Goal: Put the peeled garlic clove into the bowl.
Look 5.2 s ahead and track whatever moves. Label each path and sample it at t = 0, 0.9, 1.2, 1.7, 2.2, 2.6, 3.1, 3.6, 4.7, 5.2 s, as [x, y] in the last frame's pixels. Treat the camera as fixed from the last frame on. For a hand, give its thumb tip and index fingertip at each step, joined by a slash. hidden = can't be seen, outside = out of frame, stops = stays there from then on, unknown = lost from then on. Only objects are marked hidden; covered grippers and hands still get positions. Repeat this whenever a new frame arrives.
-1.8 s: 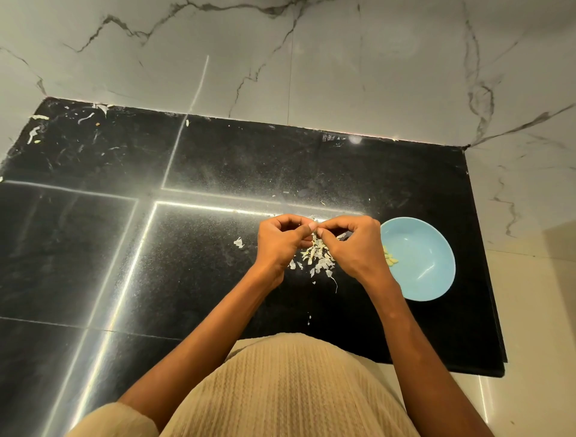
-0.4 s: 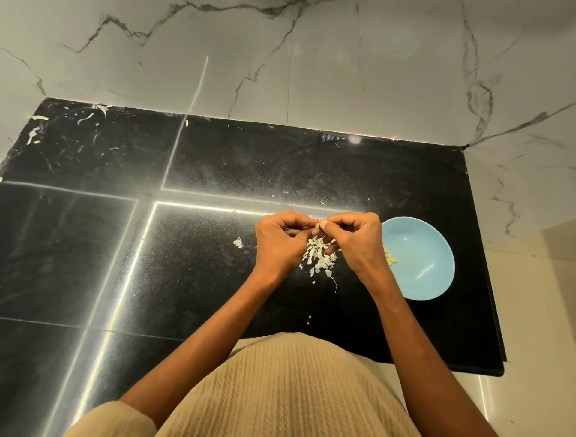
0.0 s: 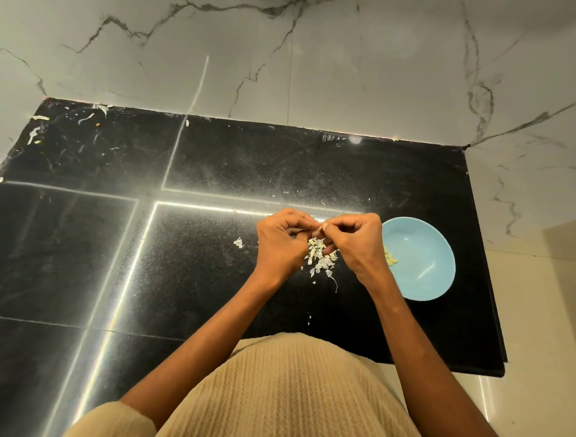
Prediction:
small garlic clove: [321, 225] [321, 221] [320, 218] [320, 220] [320, 218] [312, 215] [312, 221] stops
left hand: [309, 231]/[316, 227] [314, 226]/[315, 218] [317, 222]/[315, 214] [311, 224]/[314, 216] [314, 217]/[316, 209] [307, 217]/[315, 209] [310, 222]/[308, 218] [315, 226]/[312, 218] stops
right hand: [327, 225]/[318, 227] [325, 217]/[319, 220] [323, 216]/[315, 220] [321, 221]/[315, 220] [321, 215]/[319, 215] [329, 216]/[325, 219] [323, 223]/[327, 228] [317, 223]/[319, 219] [321, 225]/[317, 224] [327, 215]/[321, 217]

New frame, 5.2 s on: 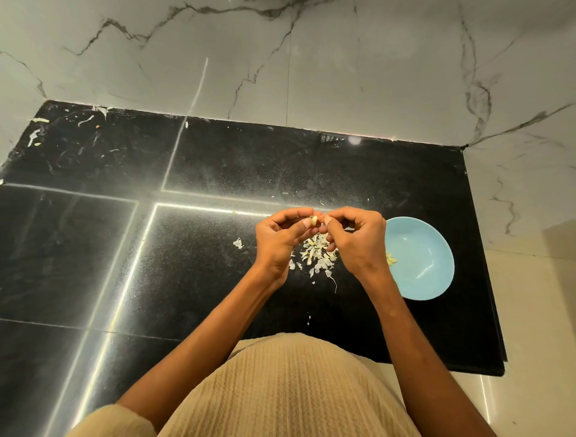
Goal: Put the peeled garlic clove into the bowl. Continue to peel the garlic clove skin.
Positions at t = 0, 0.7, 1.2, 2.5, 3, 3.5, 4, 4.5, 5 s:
small garlic clove: [314, 220] [314, 219] [321, 229] hidden hidden hidden hidden hidden hidden
pale garlic clove: hidden hidden hidden hidden [260, 242] [271, 244] [294, 233] [301, 225] [303, 221]
left hand: [312, 223]/[312, 215] [317, 227]/[314, 213] [324, 230]/[314, 220] [281, 253]/[286, 246] [250, 266]/[254, 243] [265, 252]/[270, 242] [291, 237]/[292, 235] [298, 228]/[303, 231] [302, 229]/[304, 227]
right hand: [326, 215]/[319, 217] [322, 218]/[321, 223] [324, 228]/[326, 225] [299, 251]/[294, 250] [265, 249]/[265, 249] [272, 247]/[270, 238] [295, 237]/[294, 233] [300, 226]/[302, 228] [310, 219]/[307, 223]

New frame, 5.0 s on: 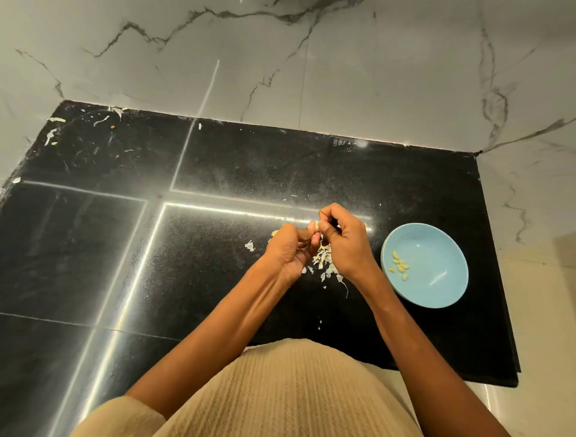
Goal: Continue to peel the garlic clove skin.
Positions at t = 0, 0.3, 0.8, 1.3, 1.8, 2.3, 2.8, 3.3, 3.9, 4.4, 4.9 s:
pale garlic clove: [318, 225] [318, 224] [318, 213] [314, 211] [310, 208] [320, 212] [322, 216] [327, 218] stops
left hand: [316, 234]/[318, 232] [317, 234]/[321, 229] [320, 213]/[326, 221] [315, 207]/[324, 218] [308, 208]/[316, 210] [318, 215]/[322, 214] [321, 218]/[322, 217] [325, 220]/[324, 218] [324, 222]/[325, 218] [321, 220]/[324, 216] [326, 220]/[326, 217]
right hand: [324, 224]/[321, 228] [327, 224]/[324, 229] [330, 218]/[324, 223] [323, 223]/[321, 225] [327, 219]/[331, 222] [326, 213]/[324, 212] [326, 217]/[322, 216] [328, 219]/[325, 219] [326, 220]/[330, 225] [327, 220]/[327, 221] [327, 219]/[332, 221]

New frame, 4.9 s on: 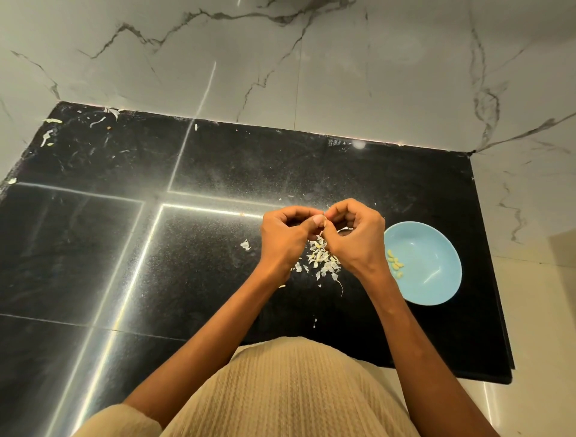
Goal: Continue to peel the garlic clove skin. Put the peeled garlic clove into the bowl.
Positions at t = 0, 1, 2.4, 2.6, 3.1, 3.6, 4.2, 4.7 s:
pale garlic clove: [324, 217] [322, 221] [316, 226] [315, 226] [332, 231] [403, 255] [398, 252] [393, 248]
left hand: [319, 218]/[320, 215] [315, 218]/[317, 214] [311, 226]/[318, 223] [311, 227]/[313, 226] [325, 231]/[322, 226] [376, 259]/[381, 247] [345, 254]/[354, 241] [273, 259]/[266, 229]
right hand: [321, 217]/[326, 218] [318, 218]/[319, 222] [339, 220]/[336, 227] [333, 226]/[339, 232] [324, 245]/[326, 228] [399, 259]/[401, 252] [356, 252]/[348, 241] [292, 245]/[282, 230]

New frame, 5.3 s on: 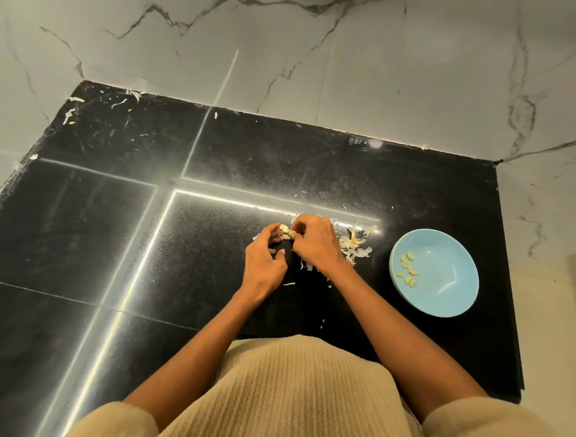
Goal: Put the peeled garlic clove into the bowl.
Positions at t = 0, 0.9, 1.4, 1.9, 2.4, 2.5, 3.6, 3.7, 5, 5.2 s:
plump garlic clove: [286, 230] [304, 228] [318, 227] [318, 223] [323, 216] [322, 214] [328, 221] [329, 221] [330, 215] [332, 217]
left hand: [281, 253]/[279, 224] [301, 228]/[304, 227] [317, 234]/[324, 232] [317, 229]/[324, 226] [322, 221]/[320, 211] [323, 221]/[319, 210] [322, 222]/[323, 219] [322, 221]/[323, 220] [326, 216]/[325, 210] [325, 218]/[326, 211]
right hand: [300, 238]/[293, 233] [305, 227]/[307, 227] [317, 228]/[317, 230] [320, 224]/[322, 228] [326, 218]/[324, 215] [327, 216]/[324, 214] [332, 219]/[329, 219] stops

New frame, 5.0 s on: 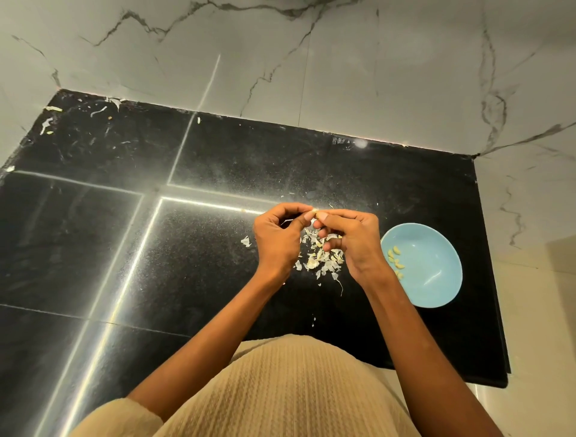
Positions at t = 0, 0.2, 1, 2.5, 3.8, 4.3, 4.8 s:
plump garlic clove: [315, 214] [317, 215] [316, 215] [302, 204] [320, 221] [322, 221] [320, 217]
left hand: [312, 214]/[310, 209] [311, 216]/[311, 210] [311, 219]/[310, 212] [299, 203]/[303, 198] [319, 225]/[315, 218] [320, 226]/[316, 220] [317, 221]/[314, 214]
right hand: [320, 216]/[314, 218] [320, 217]/[315, 221] [320, 221]/[315, 221] [328, 225]/[327, 227] [326, 221]/[323, 219] [325, 226]/[322, 222] [326, 222]/[324, 215]

